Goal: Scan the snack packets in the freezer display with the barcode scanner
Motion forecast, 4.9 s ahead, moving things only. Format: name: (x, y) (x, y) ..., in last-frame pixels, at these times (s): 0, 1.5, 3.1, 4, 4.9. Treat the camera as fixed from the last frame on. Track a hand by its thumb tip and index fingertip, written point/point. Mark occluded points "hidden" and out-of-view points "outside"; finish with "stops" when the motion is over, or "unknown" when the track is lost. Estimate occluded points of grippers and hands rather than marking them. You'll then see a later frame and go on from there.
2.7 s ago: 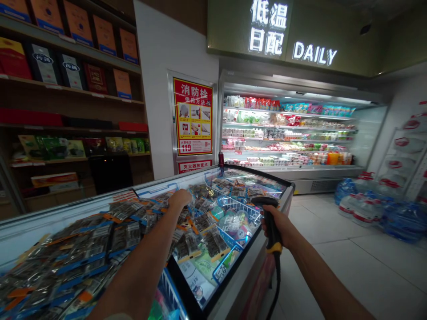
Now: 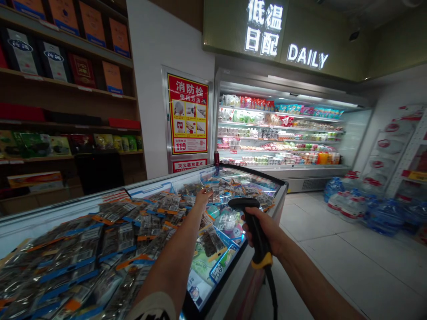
black and yellow barcode scanner: (256, 231) (258, 233) (250, 222) (282, 216) (282, 225)
clear packet of dark snacks: hidden (203, 193) (203, 193) (216, 192) hidden
right hand: (247, 210)/(244, 219) (246, 209)/(244, 220) (237, 203)/(238, 213) (274, 200)/(273, 207) (272, 206)/(272, 213)

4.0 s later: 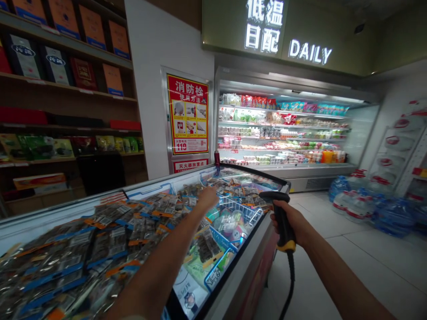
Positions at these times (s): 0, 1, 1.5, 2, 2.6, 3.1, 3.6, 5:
black and yellow barcode scanner: (282, 220) (281, 230) (283, 233) (255, 236) (249, 235) (249, 234) (266, 229) (261, 229)
orange-edged snack packet: hidden (232, 205) (237, 205) (211, 199) (205, 198) (203, 200) (196, 193) hidden
left hand: (216, 198)/(217, 193) (236, 208)/(232, 207) (239, 208)/(236, 205) (214, 200)/(213, 198) (205, 196)/(204, 197) (203, 195)/(203, 195) (199, 194)/(197, 196) unknown
right hand: (273, 202)/(272, 209) (270, 208)/(270, 216) (270, 210)/(269, 219) (243, 213)/(242, 223) (238, 211)/(237, 221) (236, 210)/(236, 221) (254, 209)/(253, 216) (255, 208)/(253, 215)

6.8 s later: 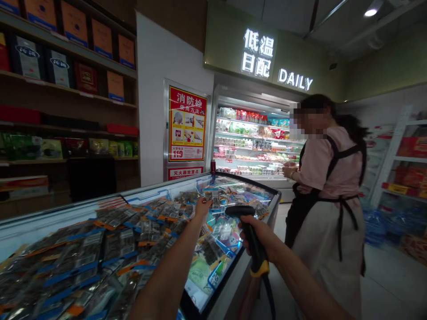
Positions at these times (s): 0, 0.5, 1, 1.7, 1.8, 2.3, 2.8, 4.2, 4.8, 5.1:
black and yellow barcode scanner: (252, 239) (255, 237) (258, 241) (272, 242) (272, 241) (270, 252) (270, 250) (270, 245) (269, 248) (281, 246)
clear packet of dark snacks: hidden hidden hidden (236, 225) (237, 226) (223, 207) (224, 208) (220, 210) (217, 211) (180, 205)
left hand: (213, 199)/(210, 201) (213, 199)/(210, 199) (213, 200)/(210, 201) (230, 231)/(233, 228) (232, 231)/(234, 228) (224, 208)/(222, 207) (224, 209)/(223, 208) (224, 220)/(221, 206) (220, 221)/(219, 207) (183, 205)/(179, 205)
right hand: (242, 217)/(241, 227) (244, 216)/(243, 225) (247, 218)/(245, 227) (259, 220)/(258, 228) (260, 220)/(259, 229) (258, 227)/(257, 238) (256, 225)/(256, 237) (257, 222)/(255, 231) (257, 225)/(257, 235) (271, 225)/(270, 234)

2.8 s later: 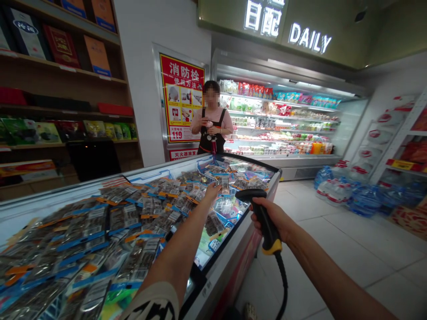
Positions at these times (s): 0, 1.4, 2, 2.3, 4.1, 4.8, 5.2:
black and yellow barcode scanner: (265, 220) (265, 216) (264, 219) (276, 217) (247, 216) stops
clear packet of dark snacks: (222, 185) (219, 186) (215, 187) (178, 183) hidden hidden hidden
left hand: (222, 186)/(222, 184) (222, 196)/(220, 183) (218, 196)/(218, 184) (181, 182)/(177, 183) (206, 182)/(205, 181) (210, 184)/(208, 180) (209, 185)/(207, 182)
right hand: (253, 199)/(252, 209) (253, 195)/(251, 204) (254, 199)/(253, 207) (268, 199)/(266, 207) (238, 196)/(237, 205) stops

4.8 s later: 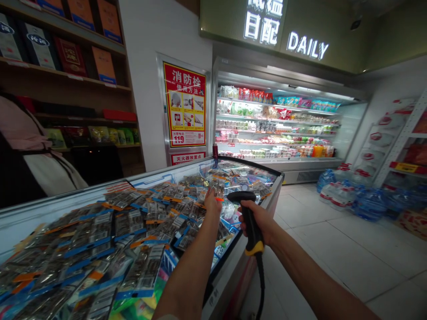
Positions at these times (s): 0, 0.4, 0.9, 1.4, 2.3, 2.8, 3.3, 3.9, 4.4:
black and yellow barcode scanner: (250, 222) (251, 221) (270, 216) (292, 212) (272, 219) (258, 221) (262, 217) (283, 213) (299, 210)
orange-edged snack packet: (217, 192) (217, 191) (182, 185) hidden hidden hidden hidden hidden hidden
clear packet of dark snacks: hidden hidden hidden (241, 181) (236, 191) (220, 186) (196, 179) (199, 182) hidden
left hand: (214, 189)/(212, 185) (213, 190)/(211, 187) (180, 182)/(179, 179) (247, 188)/(247, 181) (233, 193)/(230, 191) (219, 189)/(217, 187) (188, 183)/(188, 182) (199, 181)/(195, 174) (268, 197)/(267, 190)
right hand: (242, 202)/(241, 211) (242, 200)/(241, 209) (263, 199)/(262, 205) (285, 198)/(284, 202) (264, 201)/(262, 207) (248, 202)/(248, 210) (253, 200)/(252, 206) (275, 198)/(274, 203) (291, 196)/(291, 200)

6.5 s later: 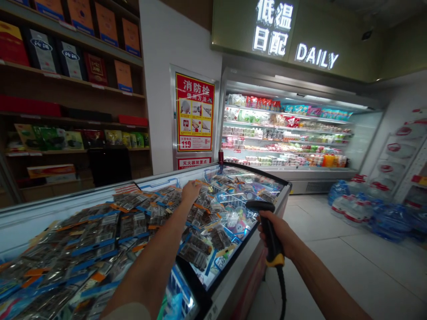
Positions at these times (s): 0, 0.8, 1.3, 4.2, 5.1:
black and yellow barcode scanner: (270, 232) (313, 226) (295, 225) (265, 231) (266, 219)
clear packet of dark snacks: hidden (270, 193) (247, 197) (216, 187) (216, 187)
left hand: (200, 184)/(197, 183) (273, 200)/(272, 193) (246, 202)/(244, 202) (216, 188)/(215, 186) (223, 189)/(218, 189)
right hand: (259, 212)/(258, 219) (303, 210)/(302, 215) (287, 210)/(286, 215) (254, 208)/(253, 217) (253, 197)/(252, 208)

